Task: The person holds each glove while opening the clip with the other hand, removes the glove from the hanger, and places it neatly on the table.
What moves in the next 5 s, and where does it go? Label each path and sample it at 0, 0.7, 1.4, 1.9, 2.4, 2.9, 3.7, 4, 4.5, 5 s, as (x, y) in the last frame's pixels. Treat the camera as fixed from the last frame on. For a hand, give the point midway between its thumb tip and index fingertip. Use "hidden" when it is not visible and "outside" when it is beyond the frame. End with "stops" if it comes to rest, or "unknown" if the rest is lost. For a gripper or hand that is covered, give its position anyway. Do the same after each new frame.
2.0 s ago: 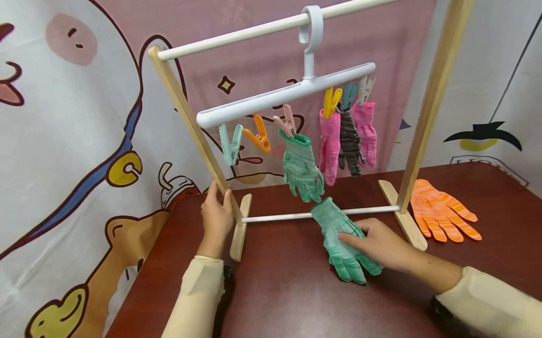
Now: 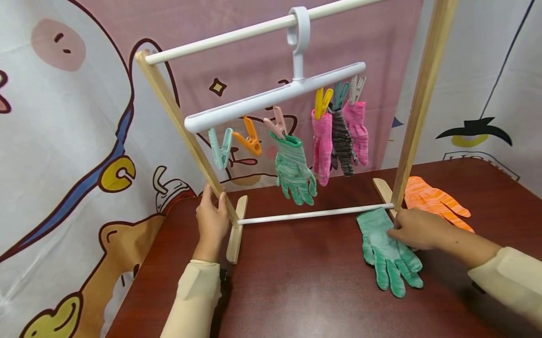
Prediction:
plain mint green glove: (387, 251) (390, 250) (388, 223) stops
striped green glove: (294, 170) (294, 170) (294, 170) (294, 170) (294, 170) (294, 170) (294, 170) (294, 172) (297, 177) (302, 179)
right hand: (400, 239) (405, 238) (400, 230) (387, 221) (362, 198) (332, 179) (303, 171) (303, 174) (304, 181) (308, 185)

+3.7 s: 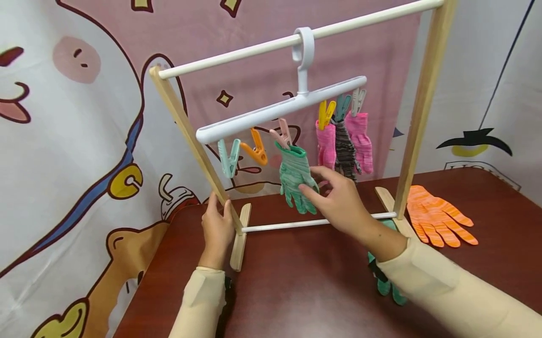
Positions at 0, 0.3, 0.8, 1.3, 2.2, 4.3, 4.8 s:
striped green glove: (297, 178) (298, 180) (301, 185) (306, 187) stops
pale pink clip: (282, 134) (282, 134) (282, 134) (282, 134) (282, 134) hidden (303, 137)
right hand: (307, 179) (306, 182) (307, 189) (311, 193) (318, 194) stops

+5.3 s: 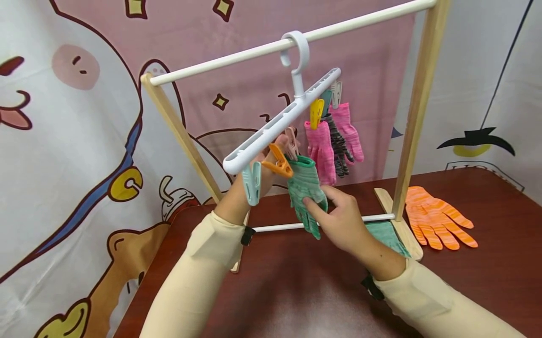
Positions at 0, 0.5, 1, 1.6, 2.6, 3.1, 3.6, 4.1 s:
striped green glove: (306, 192) (303, 197) (303, 198) (301, 200) (301, 200) (302, 200) (302, 201) (302, 204)
pale pink clip: (290, 144) (288, 144) (288, 144) (281, 137) stops
left hand: (302, 134) (293, 137) (293, 140) (289, 137) (230, 185) (224, 194) (232, 206) (233, 207)

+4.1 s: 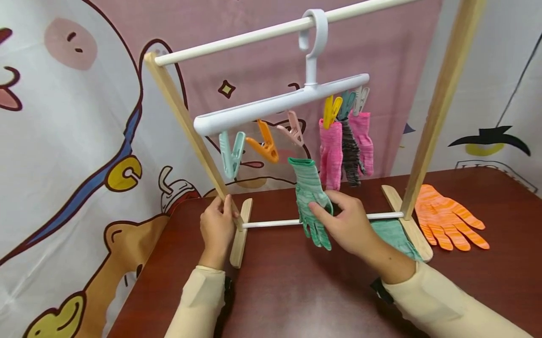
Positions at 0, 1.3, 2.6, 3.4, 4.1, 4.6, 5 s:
striped green glove: (312, 201) (334, 237) (346, 252) (347, 265) (348, 267) stops
right hand: (318, 206) (340, 239) (350, 238) (353, 256) (352, 254) (354, 224) (357, 190)

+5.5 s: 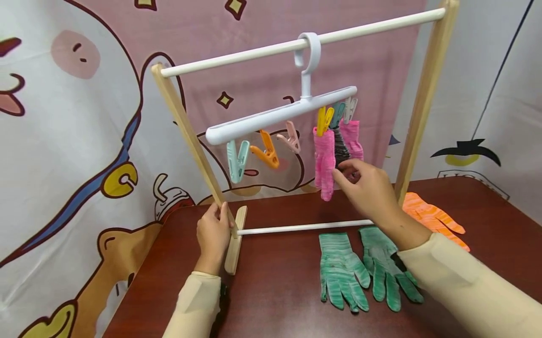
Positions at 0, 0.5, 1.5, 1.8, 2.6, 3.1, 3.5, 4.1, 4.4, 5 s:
pink glove: (324, 163) (324, 165) (331, 174) (338, 174) (341, 176) stops
yellow clip: (324, 121) (324, 121) (324, 121) (324, 121) (324, 121) (324, 121) (324, 121) (324, 121) (324, 121) (354, 125)
left hand: (232, 209) (233, 208) (233, 209) (233, 209) (233, 208) (218, 202) (279, 188) (329, 132) (339, 121) (346, 118)
right hand: (341, 170) (334, 175) (345, 185) (348, 184) stops

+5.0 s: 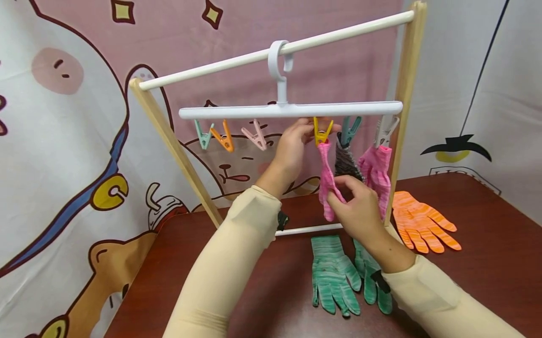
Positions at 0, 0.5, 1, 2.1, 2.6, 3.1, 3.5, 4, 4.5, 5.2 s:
pink glove: (328, 182) (327, 182) (326, 183) (322, 188) (323, 199) (323, 200) (324, 201) (319, 205) (317, 207) (297, 243)
left hand: (327, 121) (328, 122) (328, 123) (323, 123) (324, 122) (312, 137) (277, 164) (213, 188) (215, 198) (222, 202)
right hand: (336, 188) (335, 189) (336, 188) (329, 190) (329, 194) (330, 197) (331, 198) (327, 203) (323, 204) (308, 236)

